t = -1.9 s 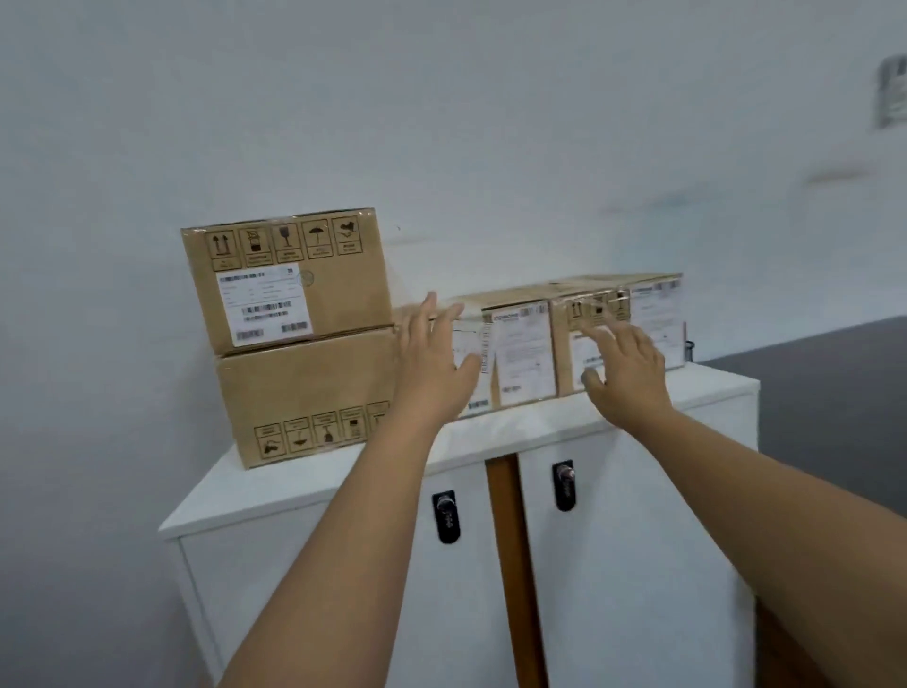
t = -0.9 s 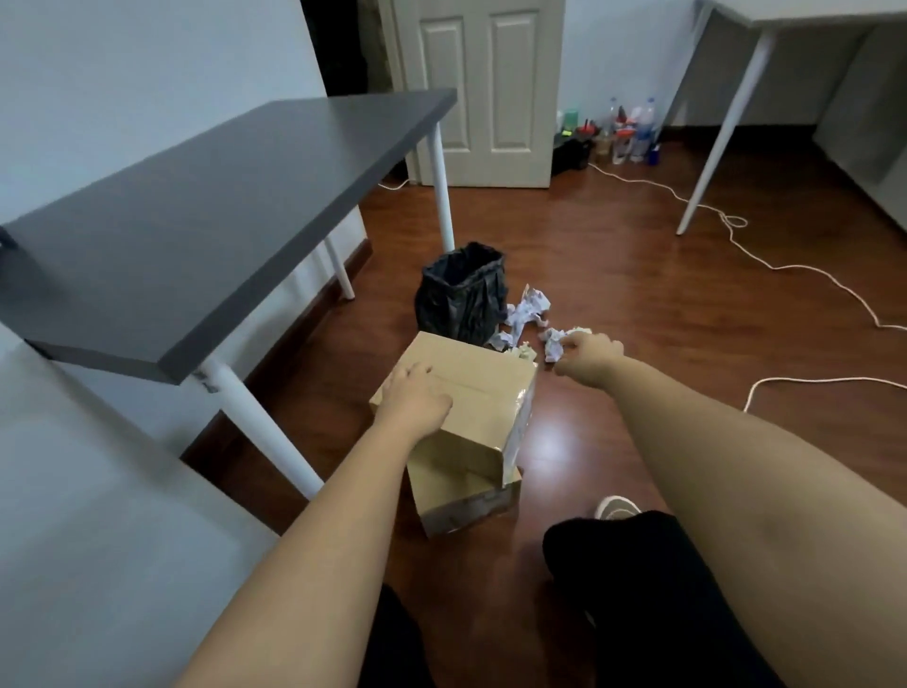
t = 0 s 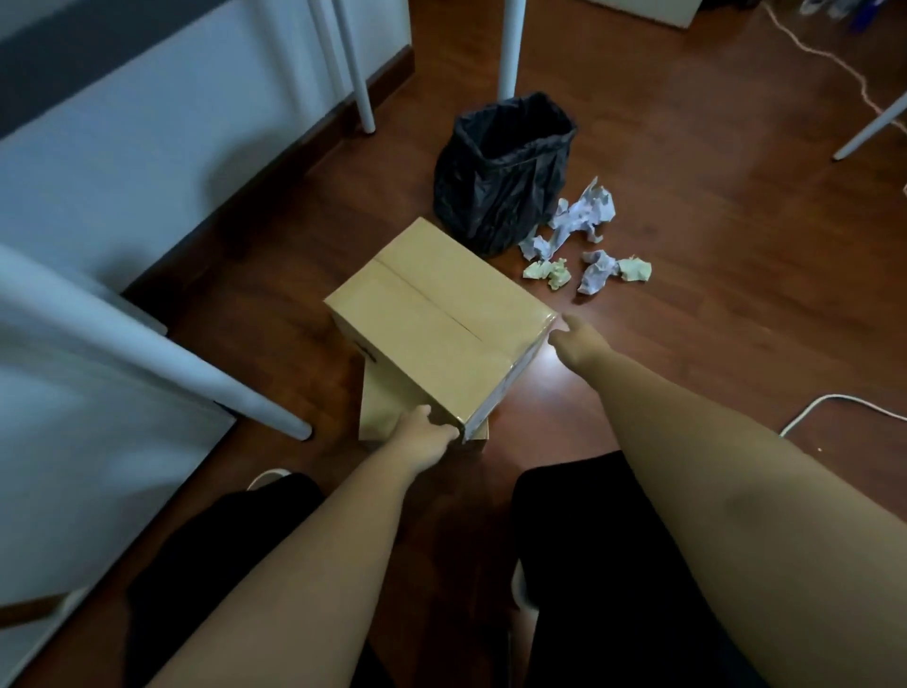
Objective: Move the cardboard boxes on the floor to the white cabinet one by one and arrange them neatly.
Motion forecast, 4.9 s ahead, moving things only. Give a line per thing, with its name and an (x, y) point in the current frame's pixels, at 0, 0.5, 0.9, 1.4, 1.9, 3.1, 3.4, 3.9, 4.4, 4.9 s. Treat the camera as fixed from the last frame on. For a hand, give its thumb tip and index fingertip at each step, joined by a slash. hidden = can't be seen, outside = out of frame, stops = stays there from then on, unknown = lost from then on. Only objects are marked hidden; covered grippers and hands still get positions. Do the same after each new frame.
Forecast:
cardboard box with shipping labels: (442, 326) (430, 324) (386, 326) outside hidden hidden hidden hidden hidden hidden
left hand: (456, 424)/(424, 405) (461, 415)/(445, 413) (298, 312)/(253, 326) unknown
right hand: (552, 334)/(565, 316) (525, 309)/(528, 316) (466, 238)/(450, 209) unknown

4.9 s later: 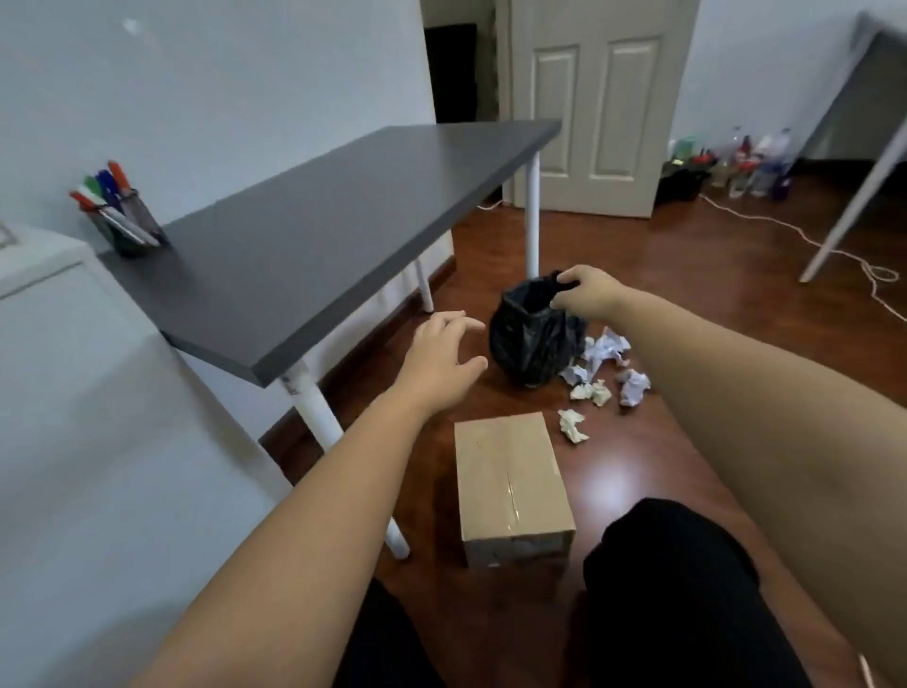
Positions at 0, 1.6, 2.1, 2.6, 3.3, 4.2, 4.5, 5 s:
cardboard box with shipping labels: (510, 487) (515, 439) (594, 264) outside outside outside outside hidden
left hand: (483, 360)/(481, 329) (476, 408)/(464, 415) (546, 231)/(494, 200) unknown
right hand: (546, 307)/(556, 285) (566, 412)/(558, 415) (692, 212)/(710, 185) outside outside outside (331, 215)/(328, 198) (716, 341)/(715, 335)

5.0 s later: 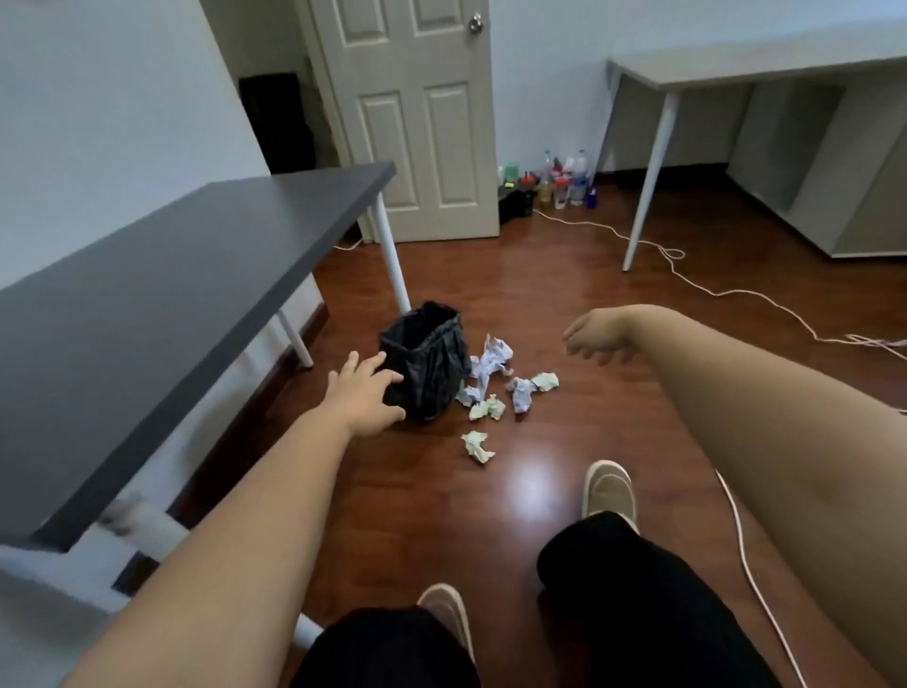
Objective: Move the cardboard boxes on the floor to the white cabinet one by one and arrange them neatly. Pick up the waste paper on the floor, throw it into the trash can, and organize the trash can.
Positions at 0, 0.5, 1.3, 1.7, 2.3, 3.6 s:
crumpled pale yellow paper: (478, 447) (478, 447) (478, 447) (478, 447) (480, 443) (412, 331)
crumpled white and pale green papers: (527, 390) (527, 390) (527, 390) (527, 390) (527, 390) (444, 281)
left hand: (405, 409)/(403, 373) (398, 430)/(397, 410) (494, 368)/(494, 358) (478, 384)/(479, 378) (476, 419)/(473, 417) (426, 332)/(419, 329)
right hand: (568, 350)/(567, 343) (558, 390)/(564, 389) (597, 362)/(603, 372) (553, 357)/(550, 357) (522, 380)/(520, 384) (463, 277)/(457, 276)

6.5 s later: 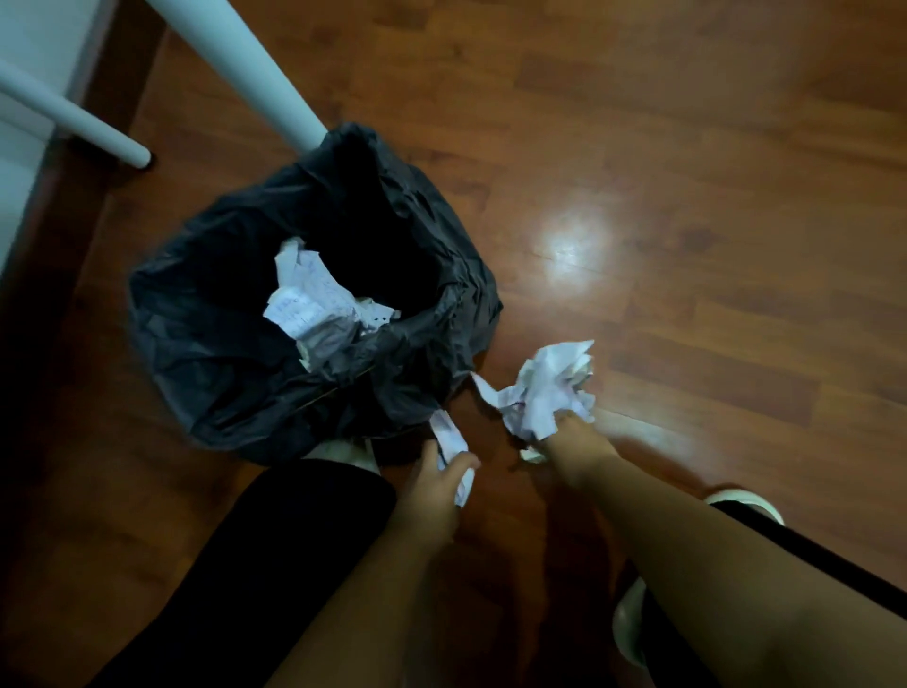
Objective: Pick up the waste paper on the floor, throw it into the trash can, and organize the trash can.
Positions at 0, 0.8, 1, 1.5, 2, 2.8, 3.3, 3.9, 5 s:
trash can with black liner: (315, 298) (315, 298) (315, 298) (315, 298) (315, 298) (307, 384) outside outside outside
large crumpled white paper with yellow scrap: (546, 390) outside (315, 97) (353, 222) (258, 274) (303, 350) stops
small crumpled white paper: (452, 451) outside (132, 247) hidden hidden hidden hidden hidden hidden
left hand: (453, 489)/(470, 453) (33, 313)/outside (277, 315)/(197, 224) (279, 294)/(261, 186) (294, 329)/(285, 260) (242, 480)/(245, 446) outside outside outside
right hand: (550, 446)/(535, 425) (398, 183)/(348, 118) (300, 285)/(296, 210) (353, 330)/(360, 295) (328, 291)/(287, 236) (460, 346)/(474, 358) (340, 661)/outside outside outside

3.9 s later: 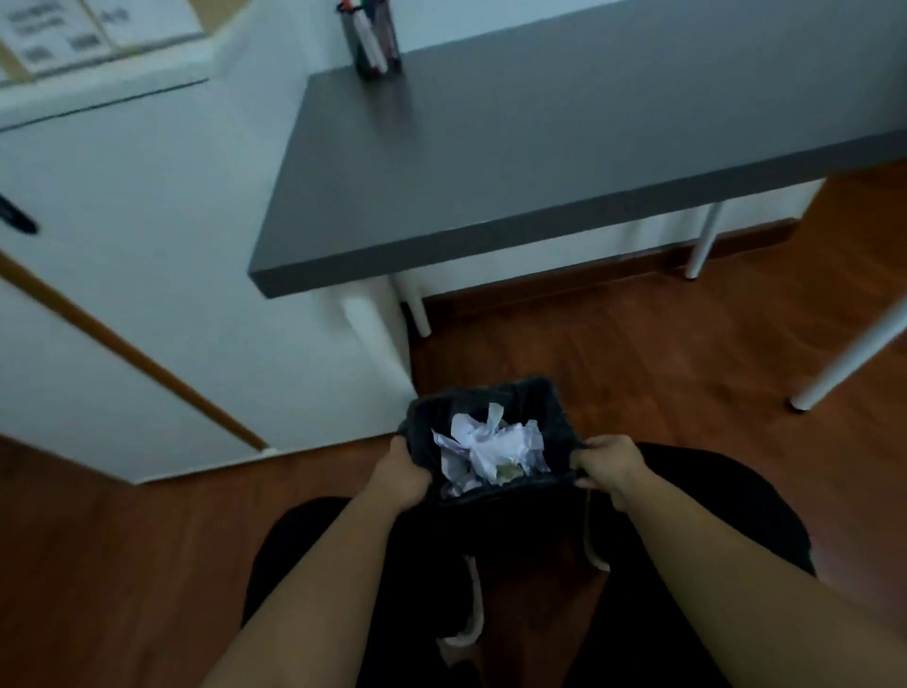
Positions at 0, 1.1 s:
trash can with black liner: (490, 457) (342, 441)
left hand: (432, 469)/(417, 468) (317, 467)/(291, 453)
right hand: (570, 464)/(571, 459) (399, 442)/(405, 438)

